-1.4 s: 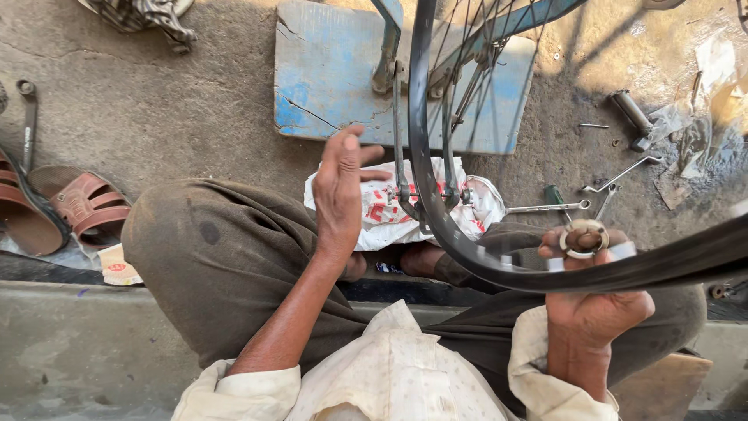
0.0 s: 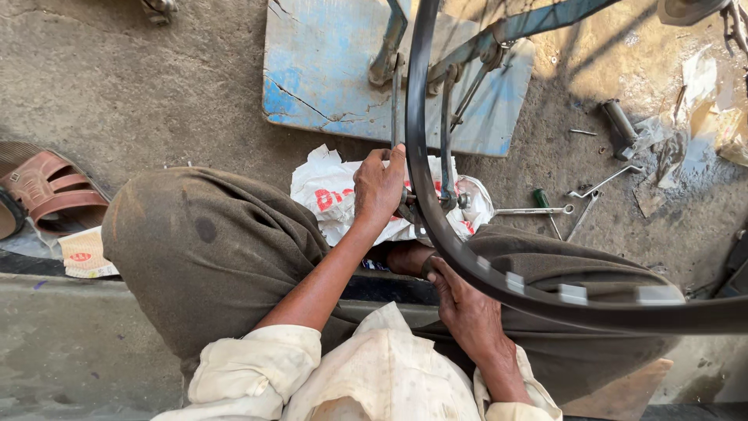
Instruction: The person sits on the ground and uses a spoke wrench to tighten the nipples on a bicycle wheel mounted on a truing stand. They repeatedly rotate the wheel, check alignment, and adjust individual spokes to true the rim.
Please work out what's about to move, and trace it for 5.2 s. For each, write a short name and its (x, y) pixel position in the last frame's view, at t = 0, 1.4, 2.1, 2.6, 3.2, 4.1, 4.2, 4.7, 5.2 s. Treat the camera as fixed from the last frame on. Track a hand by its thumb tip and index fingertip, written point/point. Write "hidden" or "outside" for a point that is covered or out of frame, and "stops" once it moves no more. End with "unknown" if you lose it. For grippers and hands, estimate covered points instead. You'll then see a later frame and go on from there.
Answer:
black spoked bicycle wheel: (573, 146) (575, 143) (566, 153) (566, 140) (562, 139) (556, 132) (556, 132) (578, 99) (597, 102)
ring-shaped metal spoke wrench: hidden (511, 222) hidden hidden hidden hidden hidden hidden (487, 184)
left hand: (400, 146)/(391, 156) (403, 144)/(395, 155) (405, 148)/(397, 156) (407, 146)/(400, 155) (410, 146)/(409, 163) (409, 146)/(406, 163) (409, 146)/(406, 164) (467, 102)/(447, 77) (497, 117)/(470, 92)
right hand: (434, 277)/(436, 254) (520, 186)/(511, 173) (724, 348)/(688, 318) (427, 280)/(426, 262) (432, 273)/(433, 257) (458, 249)/(462, 225) (456, 245)/(457, 224) (484, 240)/(484, 223) (494, 192)/(504, 168)

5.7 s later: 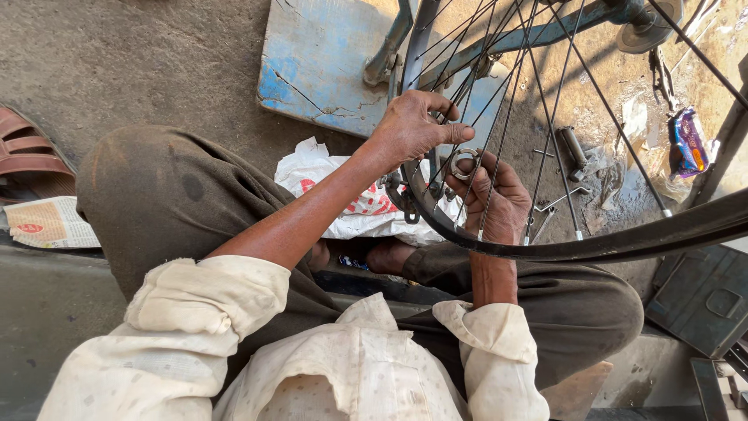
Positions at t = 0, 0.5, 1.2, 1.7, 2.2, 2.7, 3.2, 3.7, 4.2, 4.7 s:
black spoked bicycle wheel: (567, 117) (561, 120) (555, 126) stops
ring-shaped metal spoke wrench: (464, 165) (446, 166) (429, 182) (439, 179) (442, 166) (442, 163) (435, 180) (430, 185) (436, 185) (442, 186)
left hand: (475, 136)/(454, 119) (447, 146)/(443, 148) (435, 172)/(442, 161) (447, 157)/(439, 165) (448, 152)/(436, 164) (448, 153)/(445, 155) (440, 173)/(443, 166) (436, 181)/(433, 170) (440, 178)/(436, 163) (444, 192)/(455, 183)
right hand: (482, 169)/(481, 154) (447, 176)/(461, 154) (437, 186)/(446, 172) (462, 179)/(460, 166) (474, 172)/(466, 165) (443, 179)/(459, 153) (438, 182)/(446, 171) (436, 190)/(446, 174) (454, 189)/(439, 180) (444, 189)/(431, 182)

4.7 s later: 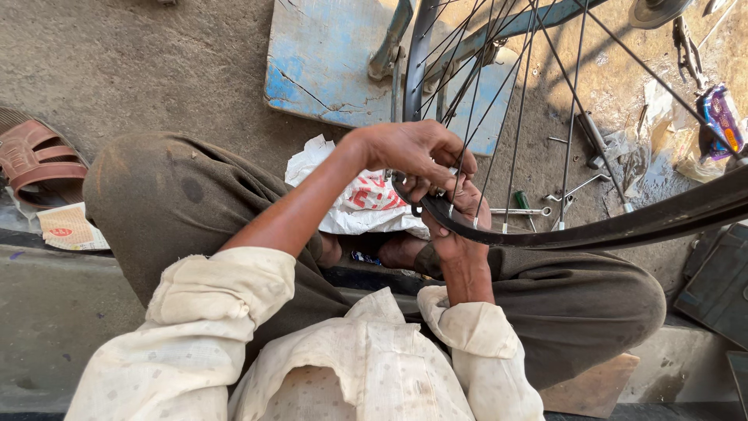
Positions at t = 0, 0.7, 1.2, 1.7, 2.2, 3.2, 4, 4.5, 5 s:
ring-shaped metal spoke wrench: (451, 179) (446, 174) (443, 171) (445, 169) (439, 171) hidden (437, 177) (434, 172) (478, 173)
left hand: (453, 184)/(464, 175) (445, 170)/(440, 145) (475, 143)/(456, 92) (478, 155)/(459, 105) (481, 154)/(458, 96) (456, 180)/(442, 162) (471, 106)/(450, 116) (487, 123)/(465, 45) (477, 113)/(457, 113)
right hand: (453, 182)/(440, 175) (445, 188)/(451, 156) (454, 168)/(453, 160) (455, 163)/(461, 157) (444, 166)/(450, 161) (456, 195)/(457, 177) (446, 173)/(442, 158) (436, 158)/(427, 151) (486, 170)/(493, 154)

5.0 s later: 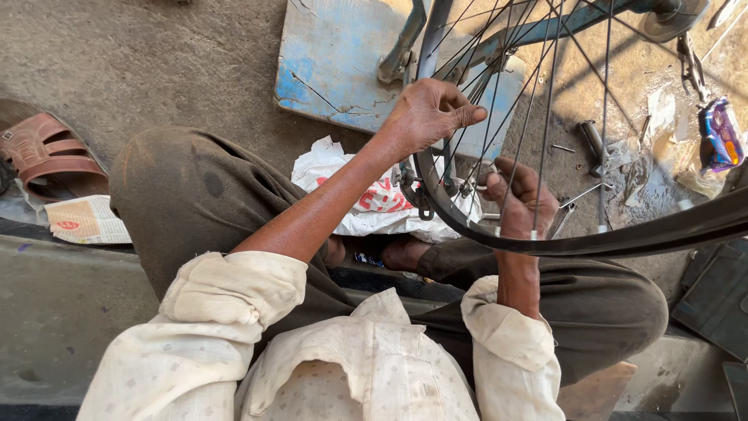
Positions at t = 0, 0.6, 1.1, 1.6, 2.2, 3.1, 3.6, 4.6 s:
ring-shaped metal spoke wrench: (485, 177) (459, 174) (446, 172) (443, 172) (490, 161) (456, 184) (460, 184) (450, 176)
left hand: (486, 118)/(466, 117) (476, 163)/(460, 132) (481, 158)/(467, 129) (488, 156)/(458, 150) (506, 176)/(478, 134) (509, 177)/(477, 162) (516, 176)/(482, 162) (456, 179)/(451, 170)
right hand: (494, 174)/(501, 159) (466, 170)/(473, 157) (449, 169)/(455, 156) (453, 171)/(457, 153) (498, 156)/(505, 141) (474, 175)/(481, 164) (476, 177)/(483, 166) (469, 188)/(483, 158)

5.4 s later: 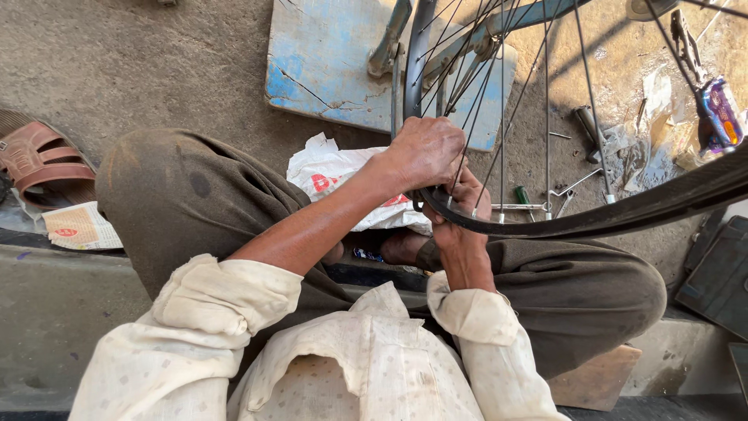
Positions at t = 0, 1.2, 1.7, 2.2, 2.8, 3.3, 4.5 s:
black spoked bicycle wheel: (567, 108) (574, 87) (574, 89) (569, 99) (568, 100) stops
ring-shaped metal spoke wrench: hidden hidden (436, 159) (485, 166) (447, 159) (436, 167) (481, 199)
left hand: (461, 160)/(444, 153) (450, 165)/(438, 143) (456, 117)/(453, 107) (475, 152)/(455, 83) (472, 143)/(455, 77) (447, 165)/(442, 155) (468, 122)/(446, 63)
right hand: (448, 176)/(447, 166) (450, 182)/(450, 155) (436, 171)/(440, 156) (490, 174)/(497, 153) (453, 161)/(460, 148) (445, 169)/(452, 158) (490, 198)/(484, 186)

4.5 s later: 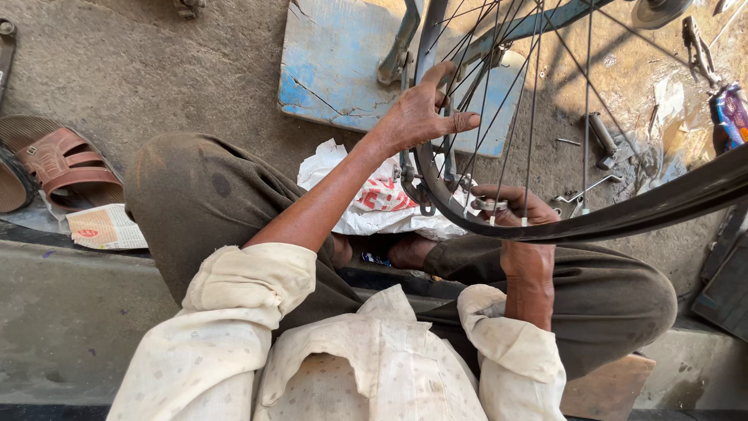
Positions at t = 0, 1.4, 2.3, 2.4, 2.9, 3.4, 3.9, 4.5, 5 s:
ring-shaped metal spoke wrench: (487, 203) (494, 190) (443, 167) (442, 168) (439, 175) (444, 168) (437, 173) (455, 167) (505, 171)
left hand: (474, 129)/(452, 71) (492, 145)/(470, 118) (456, 150)/(456, 136) (449, 157)/(451, 148) (452, 169)/(451, 164) (454, 163)/(456, 152) (449, 171)/(452, 160) (475, 138)/(466, 110) (498, 157)/(476, 115)
right hand: (496, 203)/(490, 191) (494, 190)/(495, 179) (449, 169)/(456, 161) (446, 171)/(457, 162) (452, 177)/(457, 164) (448, 177)/(460, 162) (446, 177)/(455, 160) (460, 173)/(473, 150) (517, 185)/(527, 163)

